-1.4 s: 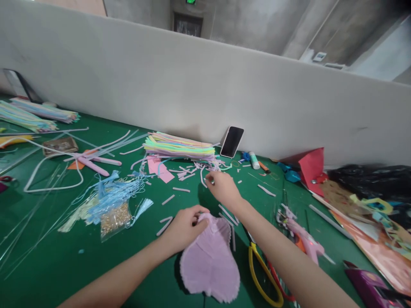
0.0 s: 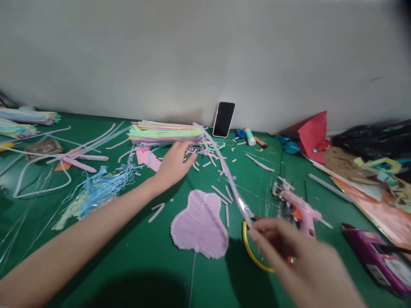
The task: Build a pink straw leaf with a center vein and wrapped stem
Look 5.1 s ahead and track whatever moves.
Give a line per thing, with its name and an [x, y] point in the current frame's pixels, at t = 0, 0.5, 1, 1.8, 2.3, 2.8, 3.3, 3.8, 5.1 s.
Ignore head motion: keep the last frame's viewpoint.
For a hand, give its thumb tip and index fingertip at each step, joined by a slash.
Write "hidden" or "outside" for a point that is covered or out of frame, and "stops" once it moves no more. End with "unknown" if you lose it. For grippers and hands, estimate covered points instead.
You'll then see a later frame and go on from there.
pink fuzzy leaf with clear stem: [201, 225] [201, 225] [201, 225] [208, 230] [205, 218] [205, 217] [203, 208] [193, 189] [192, 188]
long pink pipe cleaner: [224, 169] [195, 253] [186, 260] [183, 261] [190, 248] [201, 246] [204, 228] [223, 217] [263, 235]
left hand: [196, 157]/[201, 154] [203, 214]/[202, 205] [207, 222]/[208, 204] [208, 222]/[205, 194] [214, 211]/[203, 183] [214, 201]/[209, 189] [205, 189]/[203, 184] [184, 173]/[189, 175] [186, 172]/[192, 171]

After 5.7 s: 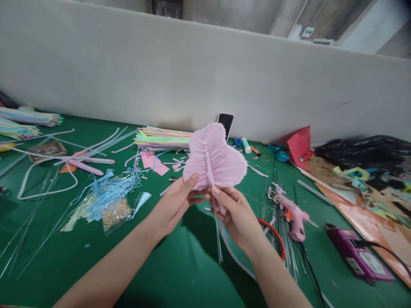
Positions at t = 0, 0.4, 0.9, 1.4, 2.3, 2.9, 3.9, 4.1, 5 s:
pink fuzzy leaf with clear stem: [212, 157] [207, 161] [207, 169] [208, 168] [209, 169] [211, 172] [204, 163] [205, 161] [212, 163]
long pink pipe cleaner: [231, 252] [237, 249] [283, 228] [282, 225] [269, 169] [262, 166] [273, 244] [231, 225] [272, 252]
left hand: [200, 173]/[206, 174] [207, 183]/[201, 176] [211, 192]/[203, 172] [211, 192]/[202, 176] [207, 188]/[201, 176] [208, 190]/[203, 177] [203, 180]/[194, 169] [212, 190]/[204, 173] [206, 188]/[204, 188]
right hand: [212, 188]/[211, 194] [209, 194]/[209, 198] [225, 197]/[219, 196] [220, 196]/[220, 200] [267, 176]/[262, 170] [247, 174]/[244, 174] [216, 191]/[211, 191] stops

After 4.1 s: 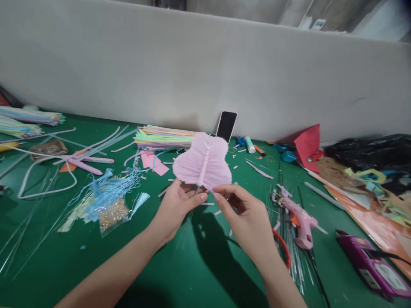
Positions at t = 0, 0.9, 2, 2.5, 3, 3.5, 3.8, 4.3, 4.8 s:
pink fuzzy leaf with clear stem: [204, 162] [212, 164] [211, 160] [206, 152] [301, 262] [234, 233] [221, 172] [218, 154] [277, 233]
long pink pipe cleaner: [231, 232] [276, 262] [265, 250] [219, 191] [242, 170] [272, 143] [324, 243] [227, 204] [253, 193]
left hand: [211, 193]/[203, 175] [205, 191]/[203, 190] [205, 188]/[201, 190] [206, 190]/[201, 193] [226, 259]/[220, 255] [224, 227]/[221, 232] [216, 196]/[211, 199] [214, 194]/[206, 202] [235, 248]/[225, 244]
right hand: [216, 196]/[212, 194] [214, 194]/[210, 195] [217, 193]/[213, 192] [220, 194]/[220, 197] [219, 188]/[213, 180] [223, 216]/[231, 231] [245, 224]/[230, 224] [235, 210]/[233, 216] unknown

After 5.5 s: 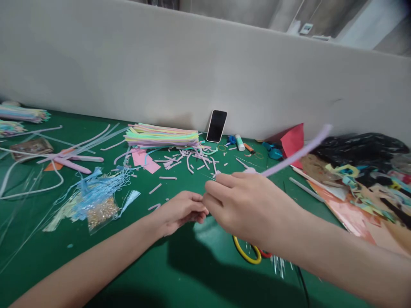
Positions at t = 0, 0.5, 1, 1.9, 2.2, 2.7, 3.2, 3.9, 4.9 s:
pink fuzzy leaf with clear stem: [249, 173] [211, 156] [219, 154] [225, 153] [225, 155] [220, 157] [224, 150] [212, 155] [211, 157]
long pink pipe cleaner: [283, 163] [283, 237] [224, 251] [230, 247] [228, 247] [206, 183] [222, 196] [214, 204] [209, 207]
left hand: [208, 209]/[208, 210] [204, 187]/[202, 188] [208, 189]/[203, 194] [209, 185]/[203, 185] [205, 186]/[203, 183] [198, 185]/[199, 187] [206, 180]/[213, 190] [207, 187]/[205, 184] [198, 176]/[193, 181]
right hand: [213, 199]/[219, 212] [226, 215]/[219, 215] [222, 197]/[212, 192] [214, 176]/[215, 178] [212, 176]/[213, 181] [205, 178]/[208, 186] [219, 171]/[222, 177] [210, 178]/[212, 183] [209, 180]/[210, 189]

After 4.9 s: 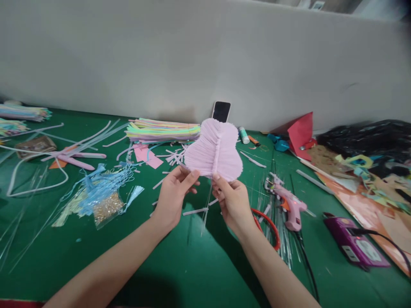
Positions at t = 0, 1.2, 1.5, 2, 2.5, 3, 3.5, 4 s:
pink fuzzy leaf with clear stem: [215, 150] [221, 145] [198, 146] [189, 147] [194, 151] [198, 152] [197, 150] [179, 146]
long pink pipe cleaner: [213, 202] [156, 241] [180, 243] [236, 241] [244, 244] [248, 230] [244, 231] [214, 228]
left hand: [201, 171]/[197, 175] [197, 168]/[196, 167] [199, 170]/[197, 170] [202, 173]/[195, 161] [205, 178]/[199, 160] [206, 178]/[203, 166] [204, 177]/[203, 176] [198, 169]/[193, 167]
right hand: [213, 174]/[215, 183] [217, 175]/[216, 181] [212, 177]/[205, 184] [206, 185]/[202, 183] [208, 186]/[203, 188] [209, 184]/[207, 186] [206, 181]/[206, 193] [201, 181]/[204, 169]

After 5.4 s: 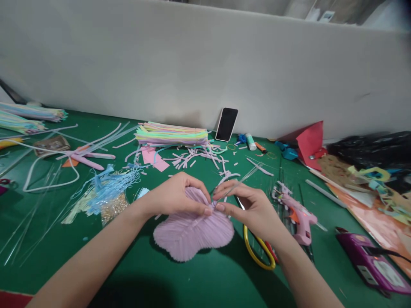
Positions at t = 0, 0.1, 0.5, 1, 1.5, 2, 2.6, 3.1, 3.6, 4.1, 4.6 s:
pink fuzzy leaf with clear stem: [193, 228] [194, 229] [193, 231] [191, 232] [190, 224] [190, 202] [190, 178] [192, 227] [201, 232] [216, 200] [213, 179]
long pink pipe cleaner: [226, 177] [233, 177] [215, 205] [213, 204] [212, 203] [216, 189] [218, 206] [293, 230] [223, 208] [226, 201] [247, 264]
left hand: [215, 213]/[210, 207] [214, 213]/[210, 207] [214, 211]/[202, 192] [212, 213]/[202, 196] [209, 209]/[210, 205] [207, 193]/[209, 197] [207, 191]/[210, 187] [208, 200]/[217, 182] [226, 216]/[221, 213] [222, 198]/[219, 204] [215, 185]/[214, 186]
right hand: [215, 207]/[215, 203] [214, 206]/[214, 205] [213, 204]/[216, 206] [212, 204]/[212, 205] [212, 204]/[214, 207] [212, 193]/[213, 196] [212, 183]/[209, 188] [226, 198]/[225, 205] [225, 204]/[223, 210] [231, 197]/[224, 197] [224, 193]/[216, 190]

